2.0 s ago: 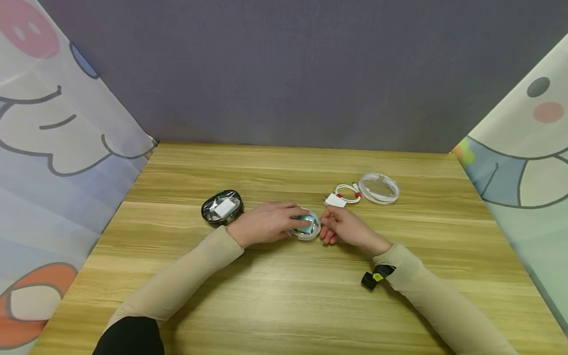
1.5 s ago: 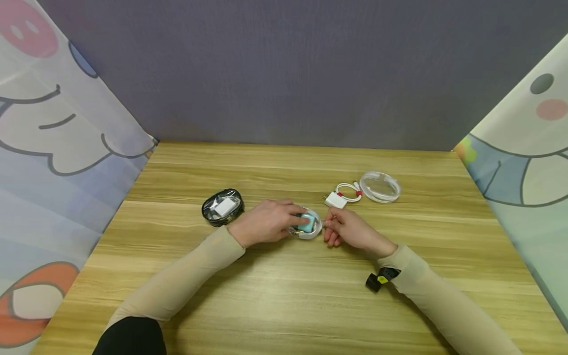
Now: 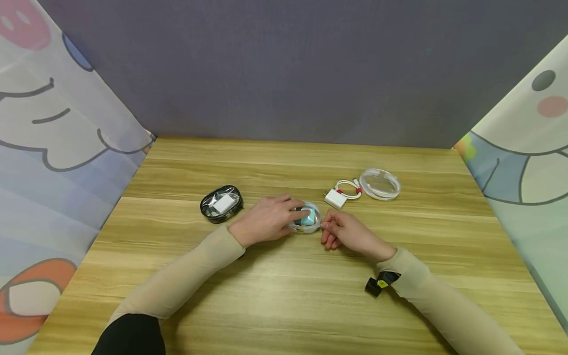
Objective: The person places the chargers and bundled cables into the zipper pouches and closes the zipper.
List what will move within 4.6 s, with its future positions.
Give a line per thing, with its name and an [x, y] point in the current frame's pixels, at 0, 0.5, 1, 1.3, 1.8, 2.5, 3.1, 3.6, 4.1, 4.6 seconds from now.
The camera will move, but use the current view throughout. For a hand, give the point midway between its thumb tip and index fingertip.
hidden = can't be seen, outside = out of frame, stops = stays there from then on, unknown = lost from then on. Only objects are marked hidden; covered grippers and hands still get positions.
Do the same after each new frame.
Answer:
clear zipper pouch with blue charger: [304, 217] [303, 217] [303, 217] [302, 217] [303, 217] [300, 216] [289, 205] [281, 194] stops
left hand: [301, 226] [300, 229] [299, 227] [299, 227] [299, 227] [295, 226] [285, 214] [279, 204] [281, 202] [290, 193]
right hand: [324, 231] [325, 224] [323, 229] [321, 231] [321, 230] [330, 223] [354, 212] [379, 192] [384, 189] [386, 189]

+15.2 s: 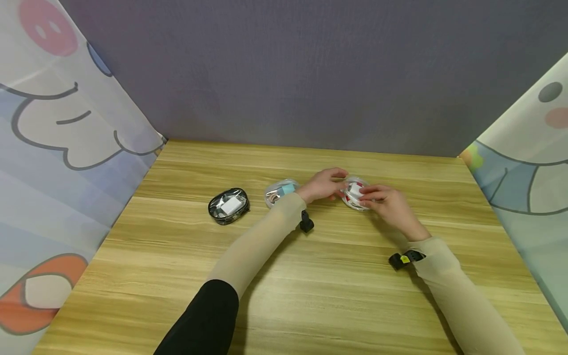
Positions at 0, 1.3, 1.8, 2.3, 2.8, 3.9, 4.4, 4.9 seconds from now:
clear zipper pouch with white trim: [357, 193] [351, 203] [346, 208] [339, 211] stops
coiled white cable with red ties: [355, 196] [350, 204] [345, 208] [340, 213] stops
white charger: [356, 192] [350, 203] [344, 207] [337, 212] stops
left hand: [352, 179] [342, 198] [342, 205] [340, 216] [333, 221] stops
right hand: [364, 203] [370, 200] [363, 202] [355, 204] [352, 202] [351, 204] [354, 205] [359, 208]

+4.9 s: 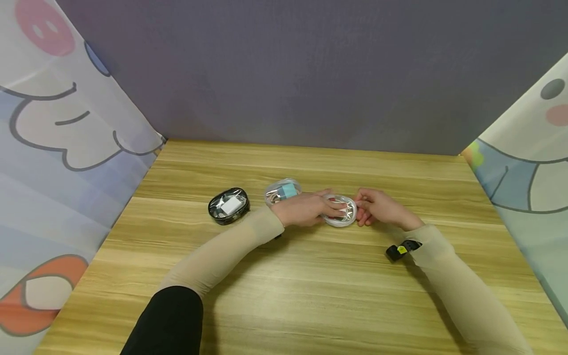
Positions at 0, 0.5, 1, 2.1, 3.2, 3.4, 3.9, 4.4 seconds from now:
white charger: [339, 212] [340, 212] hidden [338, 217] [337, 219] [339, 220] [343, 223] [343, 223]
right hand: [360, 207] [363, 215] [365, 222] [359, 206] [362, 226] [363, 221] [359, 212] [362, 216]

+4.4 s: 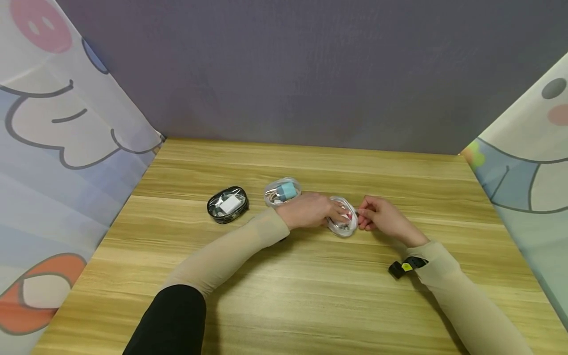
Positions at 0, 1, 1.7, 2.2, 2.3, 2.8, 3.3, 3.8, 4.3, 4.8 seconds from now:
right hand: [362, 215] [365, 223] [363, 210] [367, 218] [366, 219] [363, 218] [366, 227] [367, 227] [367, 214] [368, 217]

